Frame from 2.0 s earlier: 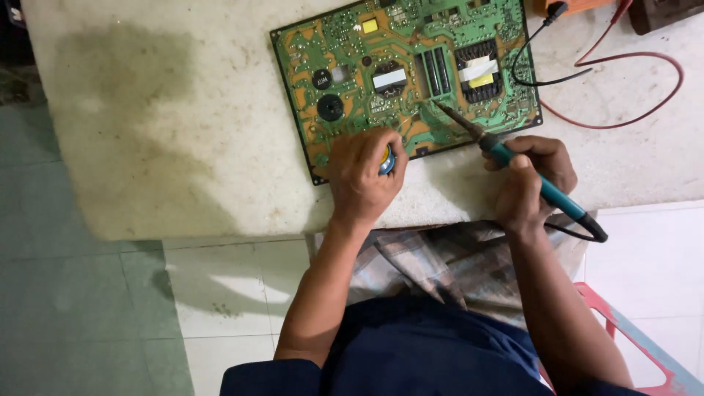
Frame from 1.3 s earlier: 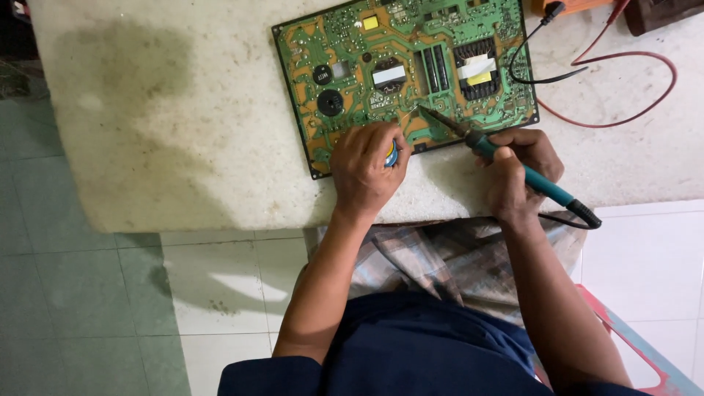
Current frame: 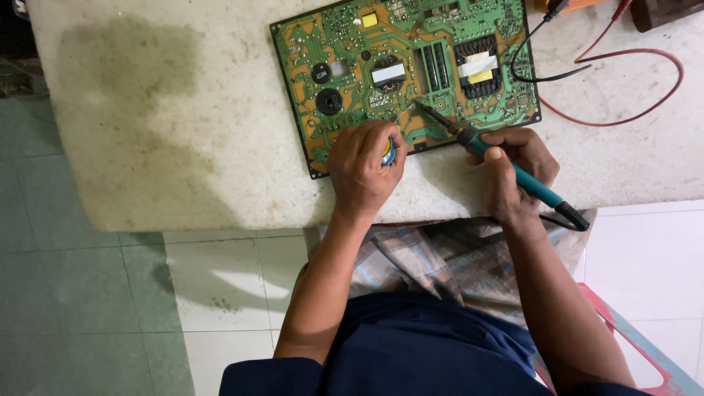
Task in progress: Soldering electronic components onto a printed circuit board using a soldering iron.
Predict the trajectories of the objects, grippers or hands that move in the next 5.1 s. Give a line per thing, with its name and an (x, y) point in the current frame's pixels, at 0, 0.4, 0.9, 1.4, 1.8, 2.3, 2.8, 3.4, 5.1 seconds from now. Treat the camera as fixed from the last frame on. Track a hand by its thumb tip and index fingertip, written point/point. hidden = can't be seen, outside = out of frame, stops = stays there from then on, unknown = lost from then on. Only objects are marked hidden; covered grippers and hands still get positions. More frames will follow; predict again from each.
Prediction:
teal soldering iron: (497, 161) (494, 161) (490, 159) (504, 169) (505, 168) (507, 166) outside outside hidden
blue and yellow solder wire spool: (386, 152) (381, 152) (381, 152) (380, 160) (381, 159) (384, 158) (381, 159) (379, 160) outside
left hand: (392, 128)/(396, 134) (387, 131)/(391, 135) (386, 131)/(391, 136) (388, 141)/(391, 145) (389, 141)/(391, 147) (391, 141)/(394, 148) (388, 140)/(392, 148) (386, 143)/(389, 150) outside
right hand: (492, 145)/(485, 137) (489, 148)/(481, 140) (484, 146)/(478, 140) (498, 155)/(491, 152) (499, 152)/(491, 150) (502, 153)/(494, 151) outside outside (545, 124)/(560, 113)

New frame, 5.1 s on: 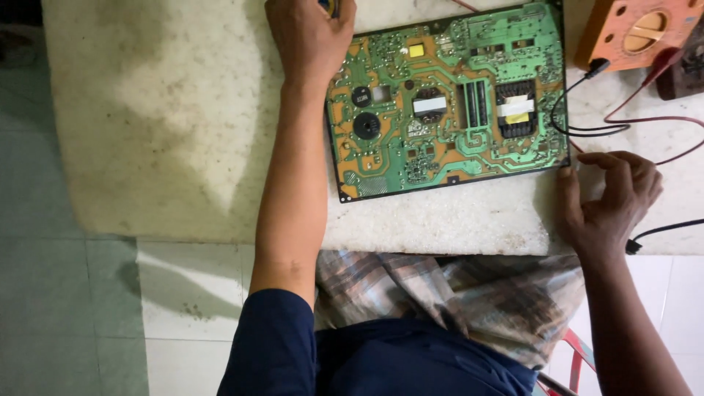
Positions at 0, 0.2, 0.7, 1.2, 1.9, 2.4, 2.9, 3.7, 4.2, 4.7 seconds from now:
green printed circuit board: (447, 103) (447, 103) (447, 103) (447, 103) (435, 144) (425, 127) (444, 91) (449, 86) stops
blue and yellow solder wire spool: (328, 6) (327, 5) (328, 3) (316, 5) (316, 5) (316, 5) (316, 5) (325, 8) (347, 40) (426, 90)
left hand: outside outside outside (407, 20)/outside (386, 109)/(360, 103) (367, 130)/(340, 150) (363, 60)/(325, 63) (347, 17)/outside (372, 29)/(374, 31) (463, 98)/(459, 108)
right hand: (569, 169)/(585, 160) (569, 169)/(587, 159) (569, 168)/(586, 160) (570, 168)/(588, 161) (534, 176)/(549, 155) (507, 116)/(505, 81) (532, 125)/(535, 82) (531, 134)/(545, 100) outside outside

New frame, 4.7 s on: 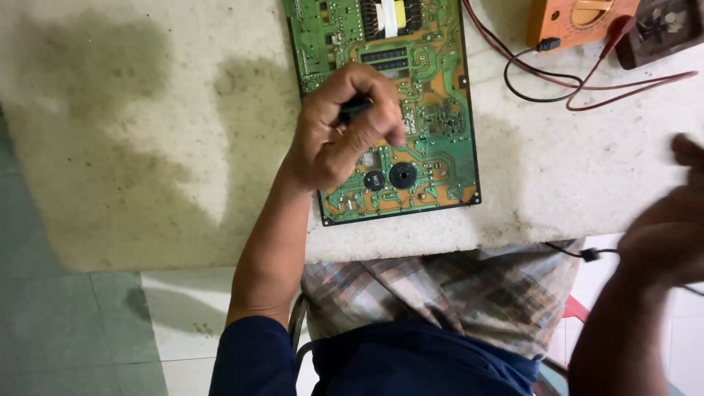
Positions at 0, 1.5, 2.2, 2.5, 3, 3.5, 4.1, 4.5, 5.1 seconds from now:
teal soldering iron: hidden (542, 162) (518, 172) (517, 171) (515, 170) stops
left hand: (386, 113)/(385, 122) (384, 108)/(373, 101) stops
right hand: outside/(688, 151) (547, 159)/(550, 159) (512, 162)/(517, 160) (512, 161)/(517, 160) (507, 158)/(510, 157) (506, 159)/(509, 159) stops

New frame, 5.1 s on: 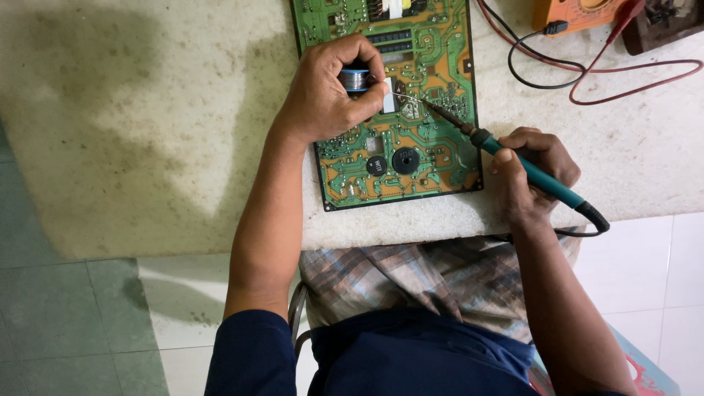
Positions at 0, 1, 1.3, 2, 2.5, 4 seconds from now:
blue and yellow solder wire spool: (353, 79) (345, 76) (342, 74) (338, 75) (342, 77) (349, 79)
left hand: (384, 86)/(378, 82) (374, 85)/(367, 78) (371, 82)/(364, 77) (369, 84)/(362, 77) (369, 87)/(364, 80) (378, 86)/(372, 82)

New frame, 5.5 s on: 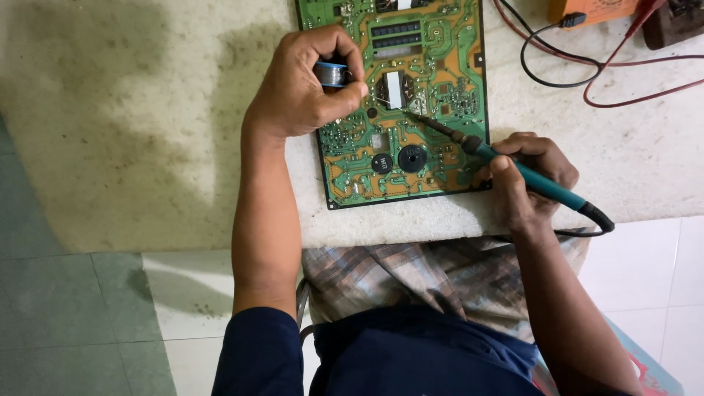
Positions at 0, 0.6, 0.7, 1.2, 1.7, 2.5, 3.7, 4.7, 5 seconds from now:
teal soldering iron: (505, 165) (503, 164) (508, 166) (508, 170) (511, 173) (514, 176) (520, 177) (524, 185) (525, 183)
blue and yellow solder wire spool: (331, 74) (336, 75) (334, 76) (340, 80) (340, 81) (343, 85) (350, 88) (363, 89) (362, 89)
left hand: (364, 88)/(356, 77) (365, 89)/(357, 80) (364, 90)/(358, 80) (370, 94)/(361, 88) (369, 95)/(360, 89) (371, 100)/(363, 93) (378, 102)/(372, 96) (394, 104)/(385, 98) (394, 102)/(388, 96)
right hand: (498, 153)/(499, 151) (494, 153)/(496, 150) (501, 154)/(502, 153) (499, 158)/(501, 158) (503, 161)/(504, 161) (506, 166)/(508, 165) (512, 166)/(512, 164) (516, 174)/(519, 173) (514, 170)/(517, 171)

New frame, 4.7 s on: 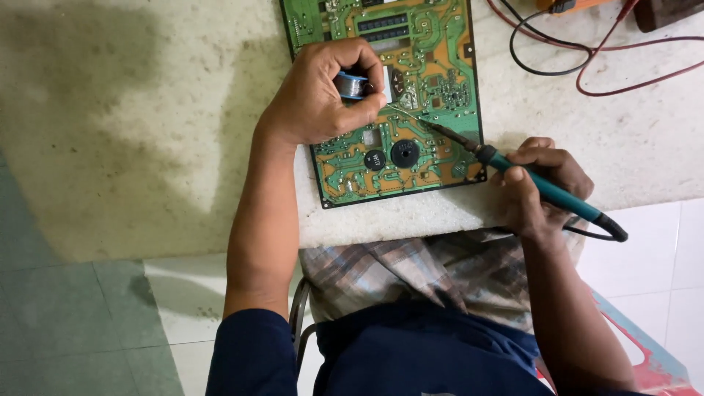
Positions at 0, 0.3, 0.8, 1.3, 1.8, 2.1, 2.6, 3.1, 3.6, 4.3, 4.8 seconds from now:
teal soldering iron: (520, 175) (520, 173) (520, 173) (536, 180) (533, 180) (541, 180) (546, 183) (546, 182) (553, 185) (554, 188) (595, 177)
blue and yellow solder wire spool: (352, 85) (352, 84) (353, 85) (365, 91) (366, 91) (367, 91) (388, 97) (389, 96) (395, 98) (406, 99) (317, 45)
left hand: (384, 98)/(375, 93) (385, 97)/(378, 91) (386, 98)/(377, 91) (401, 103)/(392, 96) (399, 100)/(393, 95) (404, 101)/(392, 95) (423, 105)/(413, 103) (425, 104)/(415, 103) (431, 105)/(418, 103) (441, 102)/(432, 103) (351, 39)/(347, 42)
right hand: (511, 164)/(515, 163) (509, 160)/(513, 161) (509, 160)/(512, 161) (529, 169)/(530, 168) (523, 166)/(524, 168) (542, 174)/(541, 172) (545, 170)/(542, 171) (543, 170)/(541, 170) (554, 181)/(552, 176) (551, 183)/(553, 180) (606, 184)/(616, 168)

